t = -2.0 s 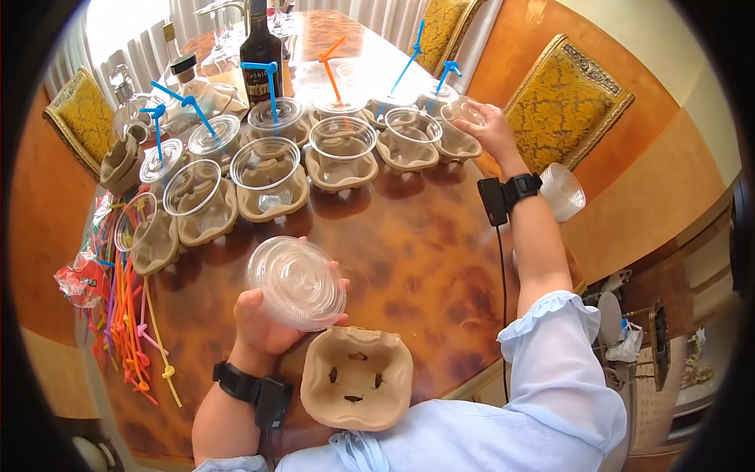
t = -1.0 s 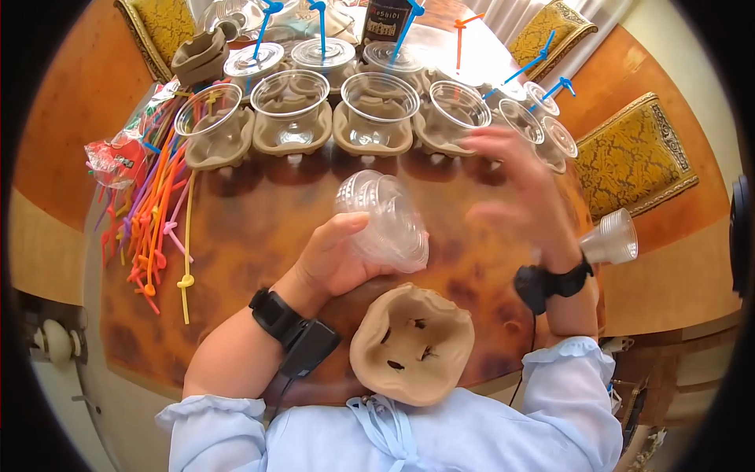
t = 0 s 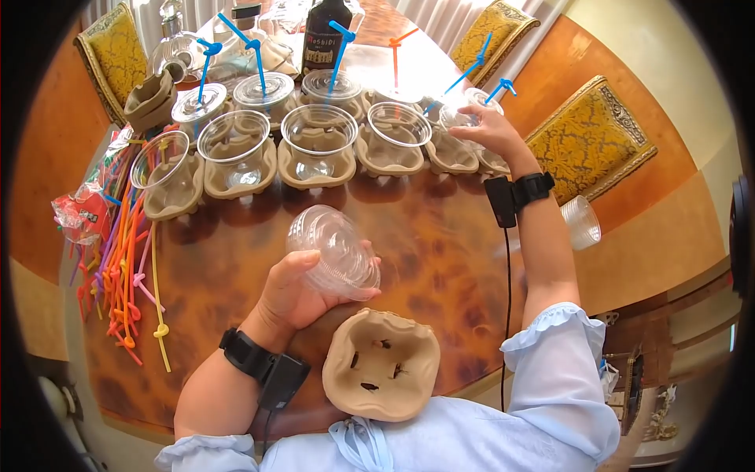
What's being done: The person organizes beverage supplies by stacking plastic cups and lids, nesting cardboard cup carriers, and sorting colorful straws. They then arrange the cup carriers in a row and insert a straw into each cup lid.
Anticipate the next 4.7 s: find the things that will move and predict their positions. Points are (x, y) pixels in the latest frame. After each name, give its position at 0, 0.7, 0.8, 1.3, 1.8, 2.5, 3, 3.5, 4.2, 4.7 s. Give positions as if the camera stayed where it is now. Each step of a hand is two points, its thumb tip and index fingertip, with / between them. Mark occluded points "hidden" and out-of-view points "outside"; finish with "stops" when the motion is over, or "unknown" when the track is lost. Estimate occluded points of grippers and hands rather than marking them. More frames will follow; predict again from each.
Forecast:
stack of clear plastic lids: (333, 251) (330, 250) (331, 252) (322, 250) (321, 249) (318, 248) (312, 248) (275, 272) (243, 270) (246, 273)
clear plastic lid: (459, 112) (455, 125) (455, 125) (462, 131) stops
clear plastic lid: hidden hidden hidden hidden hidden hidden hidden (335, 108) (308, 127) (312, 132)
left hand: (313, 250)/(349, 220) (311, 249)/(349, 222) (313, 248)/(350, 223) (310, 244)/(351, 226) (309, 241)/(343, 229) (308, 237)/(341, 228) (295, 235)/(339, 220) (238, 267)/(299, 234) (178, 249)/(264, 236) (186, 252)/(266, 238)
right hand: (453, 132)/(462, 112) (444, 139)/(453, 115) (446, 139)/(453, 114) (361, 294)/(324, 206) (396, 140)/(403, 89) (378, 147)/(390, 108) (341, 291)/(300, 207) (329, 158)/(330, 84) (300, 157)/(306, 117) (301, 161)/(304, 119)

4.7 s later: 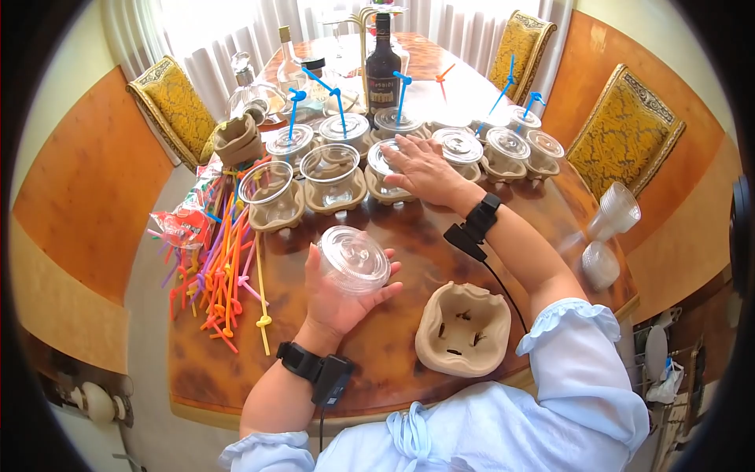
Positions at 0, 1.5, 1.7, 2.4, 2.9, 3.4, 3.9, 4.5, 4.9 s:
stack of clear plastic lids: (354, 260) (338, 254) (334, 252) (324, 252) (323, 251) (321, 253) (325, 251) (326, 260) (597, 227)
clear plastic lid: hidden hidden hidden hidden (258, 168) (260, 184) (266, 185) stops
left hand: (306, 243)/(368, 234) (296, 243)/(351, 230) (287, 241)/(338, 222) (271, 247)/(328, 214) (280, 241)/(331, 226) (278, 241)/(331, 229) (278, 241)/(333, 222) (273, 251)/(350, 223) (374, 293)/(396, 246)
right hand: (387, 179)/(384, 147) (322, 184)/(316, 153) (320, 189)/(313, 157) (356, 274)/(293, 224) (263, 194)/(250, 160) (267, 207)/(253, 174) (268, 210)/(248, 167) (357, 258)/(348, 250) (609, 241)/(609, 224)

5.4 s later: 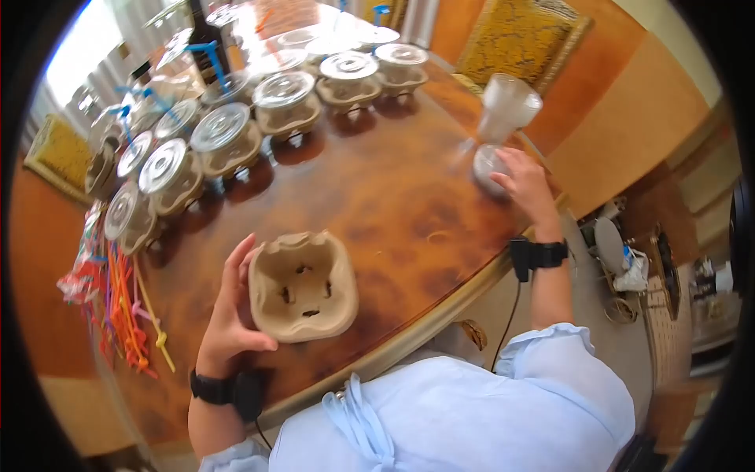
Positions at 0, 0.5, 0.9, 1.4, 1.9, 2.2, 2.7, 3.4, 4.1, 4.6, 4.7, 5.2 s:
stack of cardboard cup carriers: (302, 287) (298, 288) (240, 259) (236, 261) (237, 267) (238, 271) (231, 275) (243, 274) (235, 260) (235, 260) (235, 260) (258, 279)
bunch of colorful knotted straws: (120, 307) (120, 307) (120, 307) (120, 307) (120, 307) (128, 319) (125, 320) (62, 289) (131, 269) (141, 290) (136, 290) (124, 292)
left hand: (277, 353)/(250, 235) (293, 355)/(248, 234) (262, 307)/(197, 225) (261, 306)/(192, 237) (258, 307)/(211, 244) (255, 311)/(211, 249) (255, 323)/(210, 252) (260, 312)/(210, 242) (131, 283)/(142, 246) (127, 280)/(136, 260) (127, 280)/(137, 267) (117, 288)/(132, 282)
right hand: (495, 175)/(499, 153) (335, 339)/(303, 293) (280, 299)/(253, 280) (272, 299)/(250, 277) (120, 295)/(96, 306) (124, 296)/(107, 303) (117, 296)/(109, 303) (68, 297)/(65, 294) (152, 281)/(152, 268) (159, 299)/(142, 239) (188, 286)/(153, 199) (295, 316)/(271, 311)

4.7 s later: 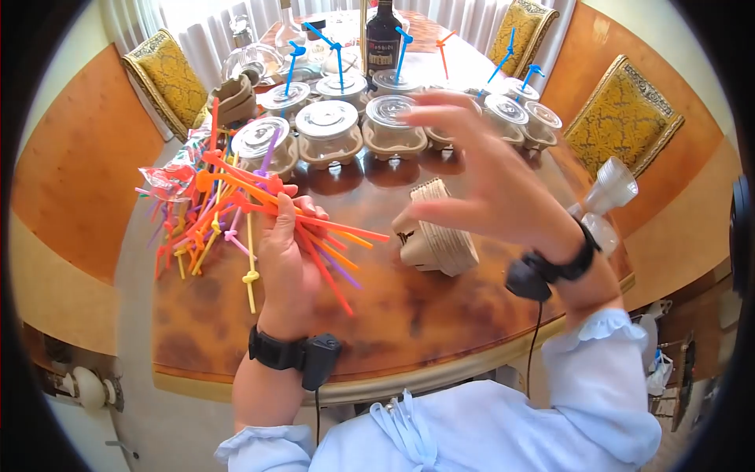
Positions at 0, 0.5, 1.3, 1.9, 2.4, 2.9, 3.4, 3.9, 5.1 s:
stack of cardboard cup carriers: (436, 230) (427, 251) (394, 287) stops
bunch of colorful knotted straws: (281, 210) (264, 205) (241, 188) (221, 213) (226, 212) (227, 200) (242, 198) (242, 197) (255, 194)
orange knotted straw: hidden hidden (270, 137) (255, 66) (245, 97) stops
red knotted straw: hidden hidden hidden hidden hidden hidden (345, 40) (322, 53) (322, 66)
left hand: (277, 196)/(293, 189) (260, 197)/(283, 200) (259, 191)/(267, 177) (226, 201)/(233, 190) (232, 198)/(240, 189) (250, 193)/(262, 185) (255, 191)/(277, 187) (256, 188)/(282, 185) (266, 188)/(294, 189)
right hand: (414, 221)/(414, 132) (447, 294)/(434, 282) (268, 175)/(273, 171) (247, 55)/(255, 61) (237, 96)/(245, 97) (263, 152)/(270, 146) (334, 17)/(336, 25) (306, 27)/(313, 34) (303, 46)/(309, 47)

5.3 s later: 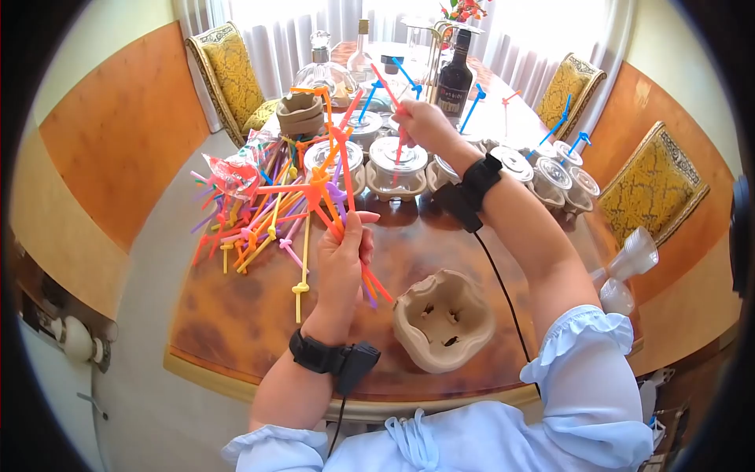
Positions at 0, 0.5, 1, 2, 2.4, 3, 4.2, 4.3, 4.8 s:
bunch of colorful knotted straws: (337, 212) (382, 222) (365, 219) (370, 216) (465, 209) (449, 209) (461, 205) (462, 207) (470, 208)
red knotted straw: hidden (434, 170) (523, 115) (464, 131) stops
purple knotted straw: (337, 195) (392, 212) (369, 204) (384, 190) (507, 184) (557, 134) (553, 130) (549, 131) (521, 143)
orange knotted straw: hidden hidden (367, 196) (367, 196) (468, 194) (452, 191) (475, 195) (476, 196) (485, 196)
red knotted straw: hidden hidden hidden (378, 213) (492, 205) (469, 197) (481, 200) stops
left hand: (352, 212)/(375, 217) (393, 230)/(405, 236) (382, 224)/(402, 225) (394, 214)/(408, 209) (487, 211)/(496, 210) (448, 199)/(470, 209) (471, 214)/(481, 217) (471, 215)/(482, 218) (477, 220)/(487, 225)
right hand: (393, 116)/(397, 119) (419, 200)/(409, 196) (514, 116)/(512, 118) (481, 157)/(489, 155) (515, 170)/(505, 169) (563, 119)/(561, 121) (550, 123)/(550, 125) (547, 124)/(547, 125) (522, 170)/(525, 163)

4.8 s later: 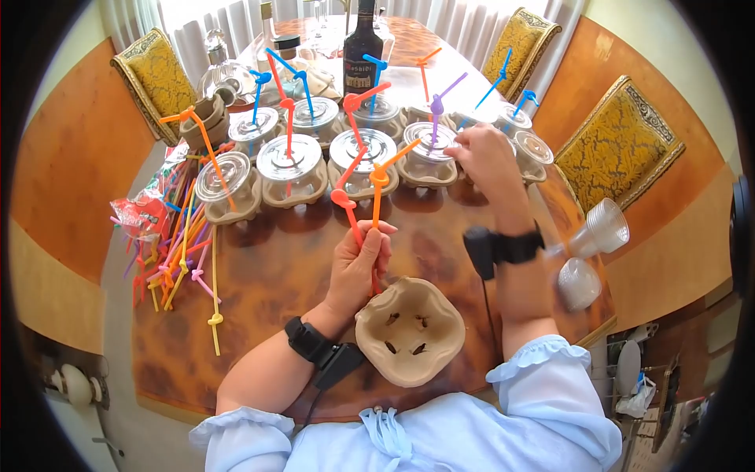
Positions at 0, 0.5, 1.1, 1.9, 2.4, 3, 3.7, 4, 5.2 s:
stack of cardboard cup carriers: (409, 332) (409, 332) (409, 332) (409, 332) (409, 332) (409, 332) (411, 316) (377, 286) (377, 300)
orange knotted straw: (377, 201) (552, 106) (508, 114) (502, 118) stops
red knotted straw: (353, 221) (370, 223) (376, 225) (526, 160) (568, 115) (548, 134) (561, 155) stops
left hand: (375, 229)/(391, 230) (385, 232)/(406, 238) (391, 236)/(409, 247) (414, 258)/(426, 259) (417, 265)/(427, 266) (415, 264)/(426, 267) (358, 227)/(398, 246) (393, 339)/(343, 236) (388, 346)/(350, 251)
right hand: (439, 151)/(444, 140) (545, 98)/(540, 104) (501, 108)/(502, 112) (538, 141)/(532, 145) (571, 103)/(571, 108) (538, 137)/(544, 136) (438, 355)/(433, 339) (401, 334)/(398, 305) (551, 232)/(549, 232)

